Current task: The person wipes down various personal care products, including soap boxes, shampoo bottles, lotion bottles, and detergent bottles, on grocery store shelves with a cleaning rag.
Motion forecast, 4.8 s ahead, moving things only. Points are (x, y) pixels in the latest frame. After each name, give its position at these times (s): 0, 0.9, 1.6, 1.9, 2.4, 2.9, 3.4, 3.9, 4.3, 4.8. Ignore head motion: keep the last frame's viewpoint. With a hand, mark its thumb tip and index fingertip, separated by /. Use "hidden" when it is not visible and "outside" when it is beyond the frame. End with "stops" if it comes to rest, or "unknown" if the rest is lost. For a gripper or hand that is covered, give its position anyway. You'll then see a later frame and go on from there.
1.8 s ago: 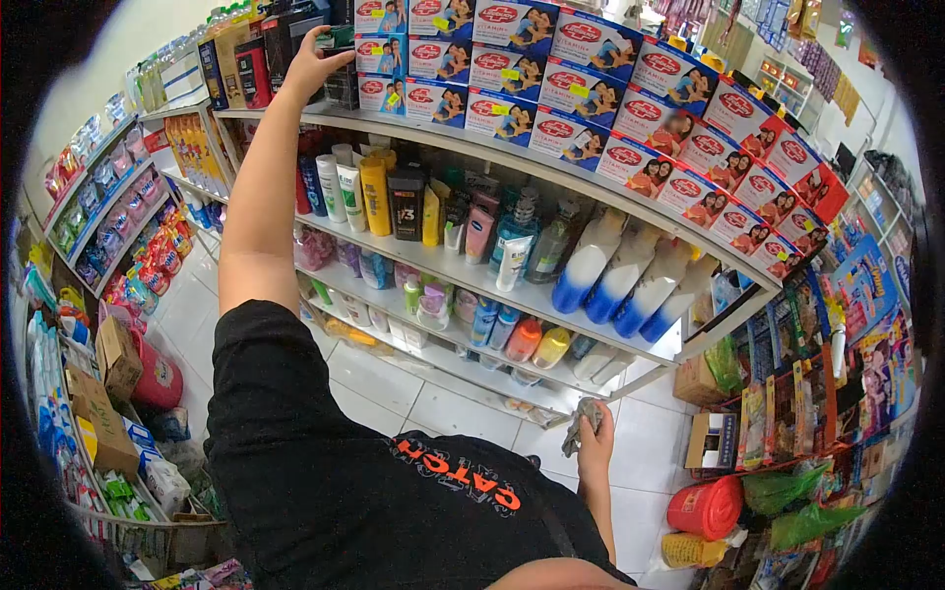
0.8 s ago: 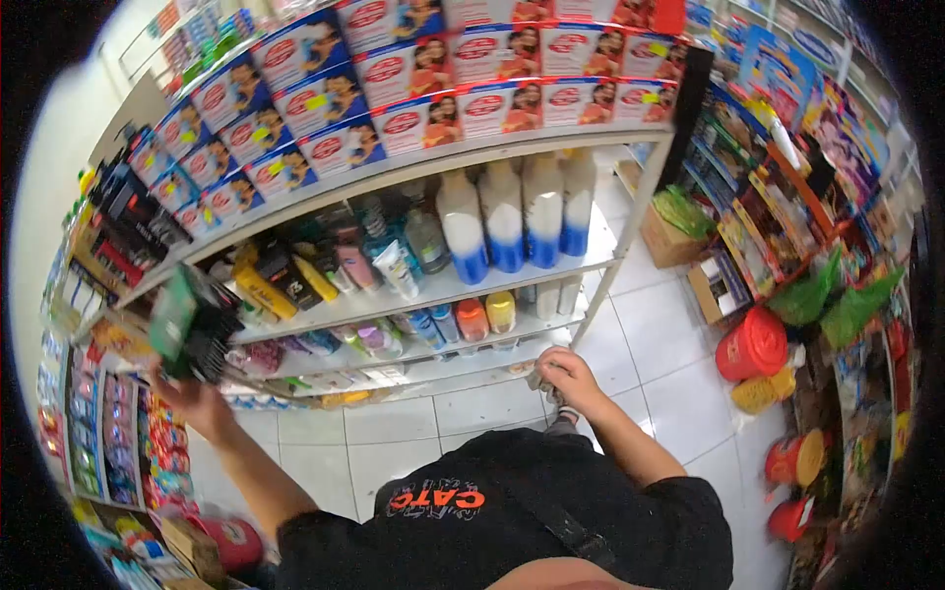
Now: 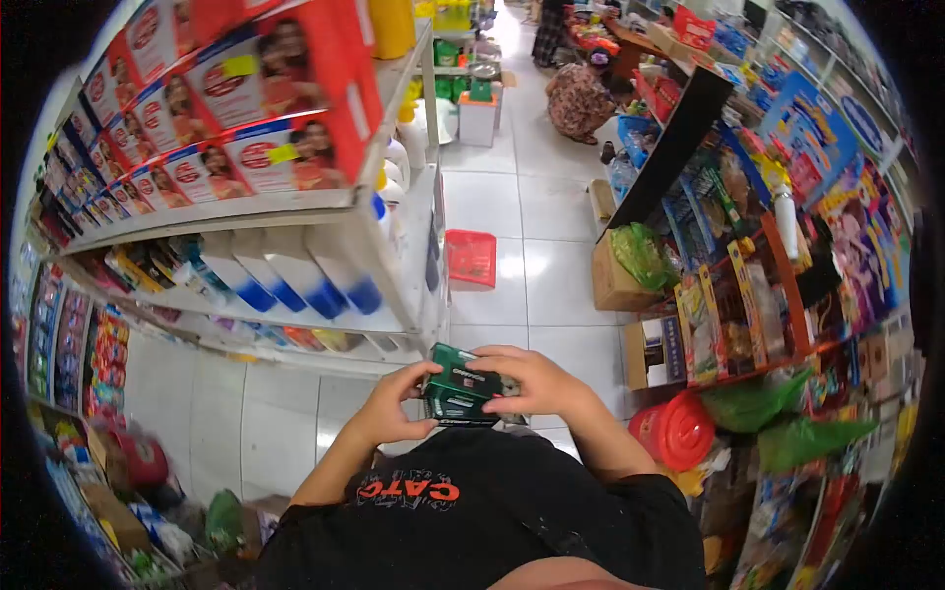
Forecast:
grey cleaning rag: (511, 401) (587, 324) (581, 308) (579, 313) (554, 328) (518, 322) (510, 286) (533, 279) (502, 309) (424, 381)
black and green X-men box pack: (462, 386) (565, 310) (583, 333) (580, 331) (554, 344) (531, 348) (537, 313) (565, 307) (524, 323) (387, 414)
left hand: (433, 422)/(438, 370) (542, 317)/(529, 304) (551, 327)/(546, 318) (564, 323)/(552, 309) (552, 360)/(523, 318) (532, 366)/(505, 321) (524, 329)/(486, 282) (552, 327)/(507, 276) (494, 321)/(422, 280) (330, 412)/(341, 384)
right hand: (490, 408)/(474, 366) (581, 343)/(567, 293) (576, 321)/(571, 293) (582, 323)/(572, 307) (552, 327)/(546, 320) (515, 330)/(507, 307) (510, 302)/(491, 268) (531, 283)/(509, 257) (513, 330)/(491, 301) (437, 392)/(407, 370)

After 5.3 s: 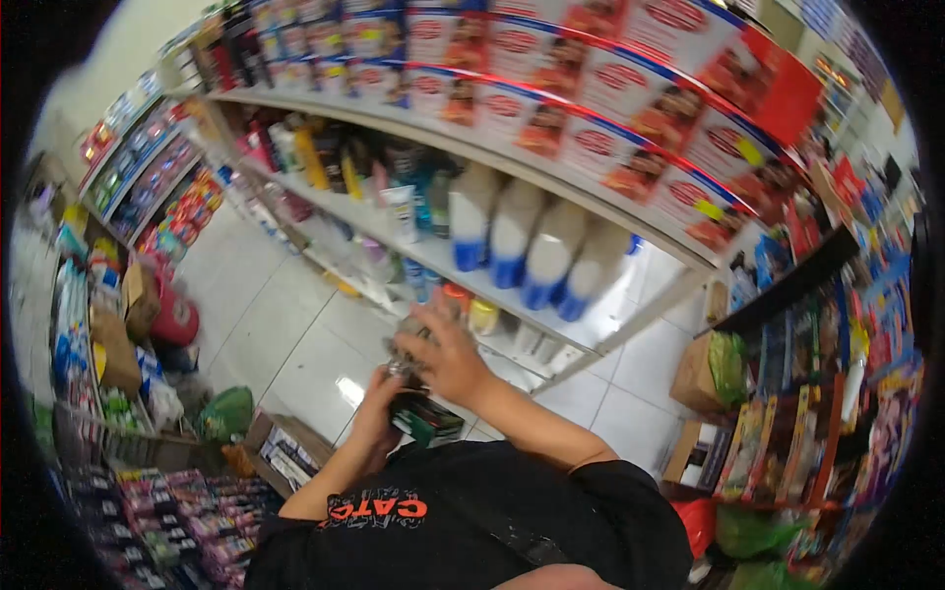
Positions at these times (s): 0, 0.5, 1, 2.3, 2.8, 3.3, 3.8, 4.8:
grey cleaning rag: (409, 345) (330, 254) (280, 180) (301, 210) (351, 248) (396, 292) (403, 295) (333, 330)
black and green X-men box pack: (421, 410) (345, 316) (287, 240) (249, 50) (247, 37) (247, 37) (247, 37) hidden
black shampoo bottle with grey cap: (331, 159) (331, 159) (331, 159) (331, 159) (331, 159) (331, 159) (335, 162) (283, 180)
left hand: (396, 374)/(403, 365) (327, 297)/(337, 283) (267, 234)/(285, 221) (242, 60)/(239, 39) (197, 36)/(201, 32) (245, 43)/(233, 38) (318, 147)/(315, 125) (272, 185)/(262, 159)
right hand: (419, 361)/(401, 336) (341, 264)/(321, 245) (283, 195)/(274, 179) (304, 222)/(299, 201) (353, 261)/(350, 239) (398, 302)/(400, 285) (404, 307)/(407, 288) (325, 343)/(334, 327)

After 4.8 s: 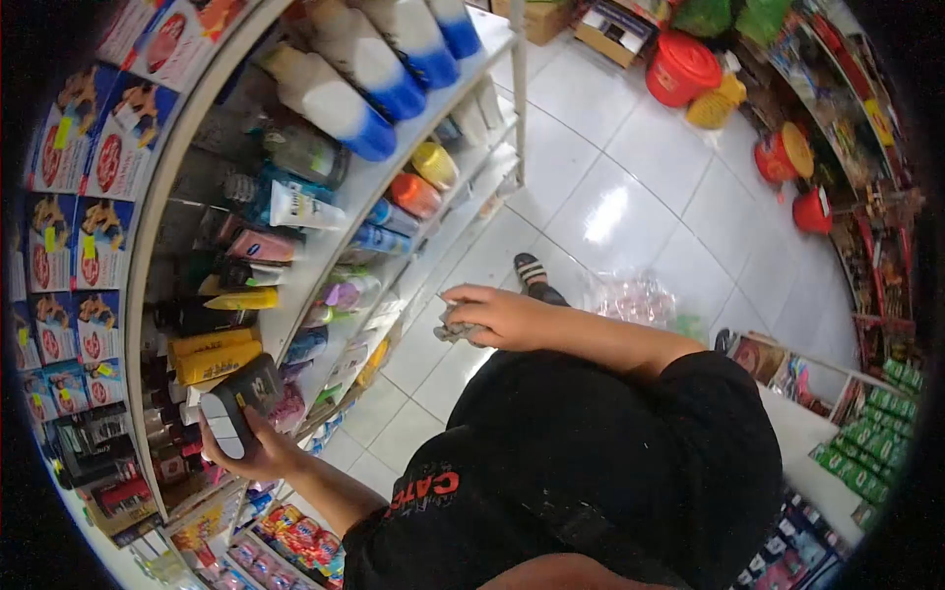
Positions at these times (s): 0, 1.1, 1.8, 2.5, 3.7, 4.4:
grey cleaning rag: (456, 324) (660, 262) (655, 280) (634, 302) (625, 178) (640, 191)
black shampoo bottle with grey cap: (242, 403) (559, 272) (595, 274) (560, 272) (469, 209) (495, 245)
left hand: (241, 407)/(206, 424) (630, 283)/(572, 247) (638, 315)/(604, 250) (588, 324)/(584, 270) (583, 213)/(533, 169) (562, 238)/(520, 175)
right hand: (473, 338)/(452, 323) (661, 309)/(617, 228) (633, 298)/(641, 236) (616, 341)/(622, 292) (633, 226)/(619, 173) (652, 224)/(638, 165)

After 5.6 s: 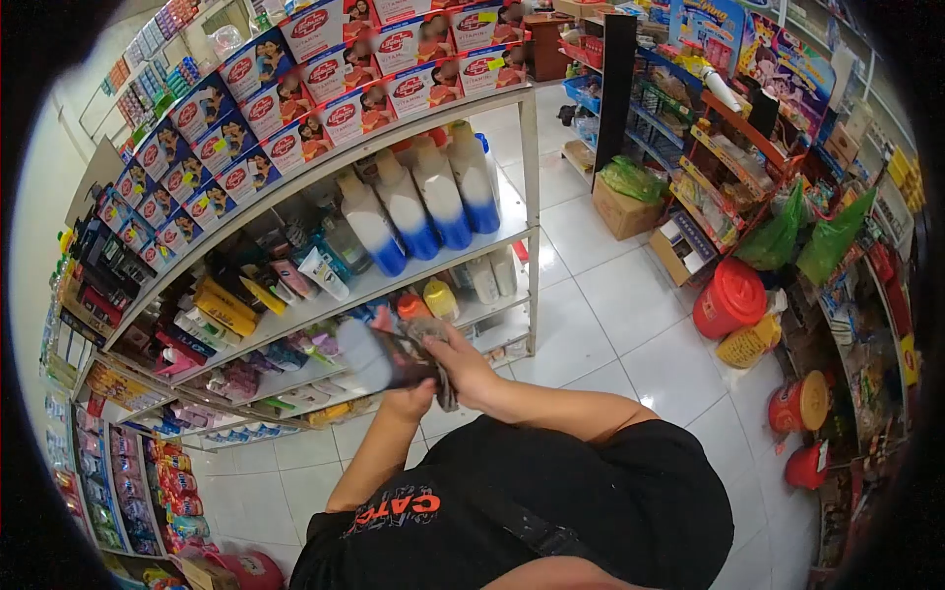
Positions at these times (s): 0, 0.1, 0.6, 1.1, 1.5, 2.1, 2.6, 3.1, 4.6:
grey cleaning rag: (436, 354) (441, 359) (451, 348) (434, 332) (441, 302) hidden hidden hidden (233, 395)
black shampoo bottle with grey cap: (387, 354) (398, 348) (432, 362) (395, 332) (424, 358) (317, 385) (261, 388) (249, 396) (245, 394)
black bottle with white price sticker: hidden hidden hidden hidden hidden (238, 291) (238, 291) (238, 295) (249, 375)
left hand: (429, 381)/(375, 314) (444, 376)/(385, 314) (438, 380)/(425, 337) (391, 346)/(380, 314) (424, 360)/(415, 336) (305, 388)/(308, 364) (257, 388)/(257, 380) (244, 396)/(247, 391) (246, 410)/(238, 395)
right hand: (427, 338)/(416, 325) (430, 341)/(418, 333) (445, 332)/(436, 322) (431, 351)/(429, 316) (440, 329)/(442, 291) (322, 373)/(307, 347) (257, 361)/(256, 349) (227, 286)/(214, 265) (188, 410)/(170, 396)

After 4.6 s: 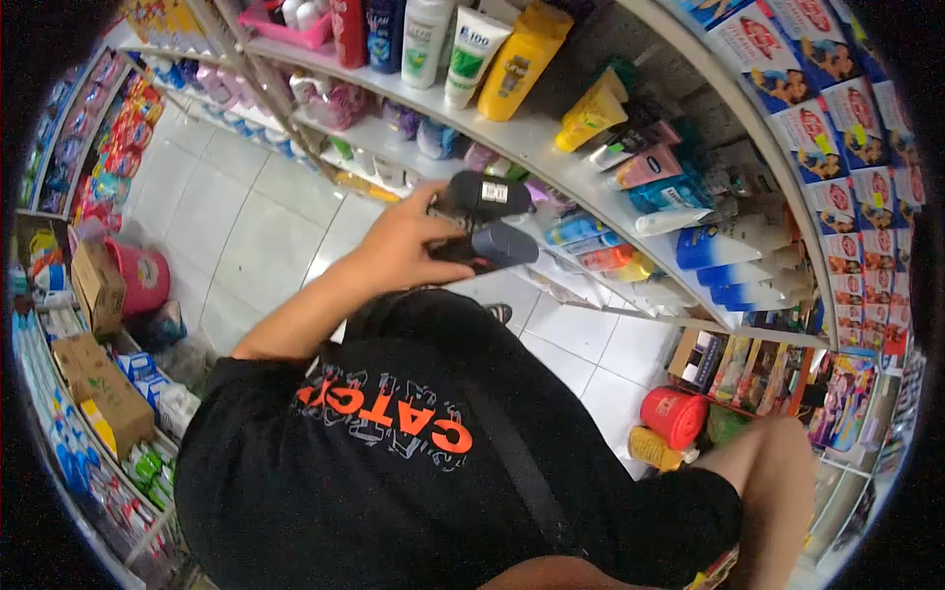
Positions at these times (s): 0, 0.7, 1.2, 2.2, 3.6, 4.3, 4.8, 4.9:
grey cleaning rag: (447, 221) (441, 218) (435, 214) (427, 215) (379, 226) (409, 237) (395, 228) (400, 238)
black shampoo bottle with grey cap: (484, 249) (470, 247) (465, 241) (460, 242) (418, 241) (461, 245) (583, 82) (577, 73)
black bottle with white price sticker: (480, 199) (463, 190) (459, 185) (451, 185) (402, 191) (418, 194) (362, 178) (365, 187)
left hand: (462, 272)/(460, 230) (459, 270)/(454, 229) (454, 264)/(447, 223) (449, 265)/(437, 226) (408, 266)/(394, 228) (432, 261)/(424, 229) (390, 232)/(384, 224) (390, 241)/(384, 233)
right hand: (624, 442)/(620, 400) (500, 305)/(500, 259) (500, 306)/(499, 259) (494, 315)/(484, 265) (499, 341)/(455, 303) (462, 247)/(488, 202) (593, 69)/(636, 59) (582, 55)/(624, 40)

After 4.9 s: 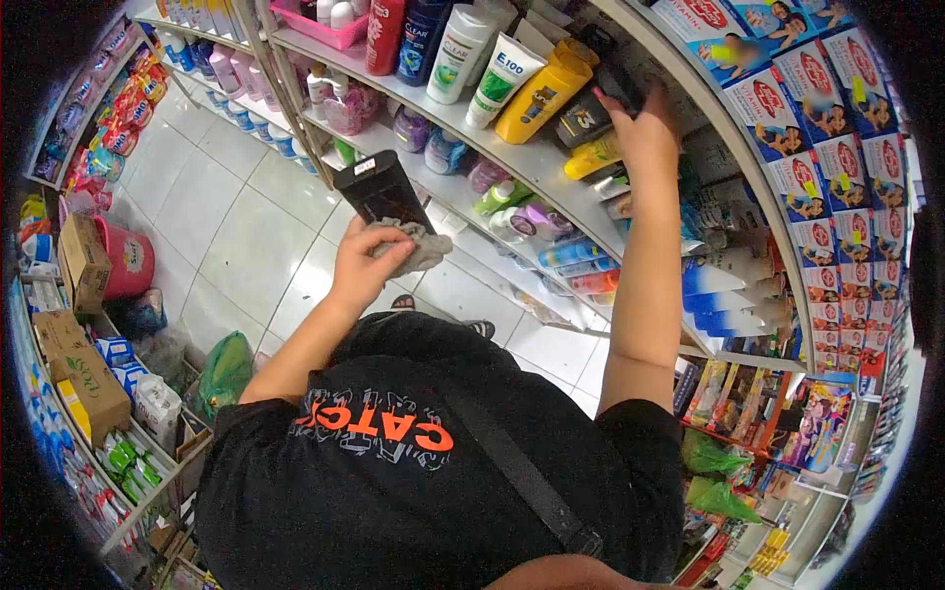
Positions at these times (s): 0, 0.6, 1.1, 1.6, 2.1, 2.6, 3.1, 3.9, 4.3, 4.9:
grey cleaning rag: (418, 248) (436, 265) (497, 292) (616, 401) (652, 441) (682, 476) (685, 445) (698, 444) (698, 444) (699, 434)
black bottle with white price sticker: (384, 195) (416, 215) (501, 243) (638, 360) (678, 416) (676, 431) (690, 426) (695, 433) (694, 437) (667, 442)
left hand: (409, 250)/(403, 241) (428, 265)/(427, 258) (493, 284)/(491, 279) (615, 395)/(619, 388) (661, 444)/(672, 411) (650, 464)/(669, 429) (665, 449)/(690, 419) (688, 442)/(708, 416) (687, 441)/(711, 422) (657, 451)/(686, 424)
right hand: (606, 95)/(644, 84) (618, 97)/(635, 81) (525, 399)/(523, 397) (606, 399)/(603, 394) (639, 449)/(658, 434) (669, 487)/(687, 477) (679, 455)/(700, 431) (691, 453)/(707, 432) (691, 456)/(704, 429) (682, 444)/(706, 432)

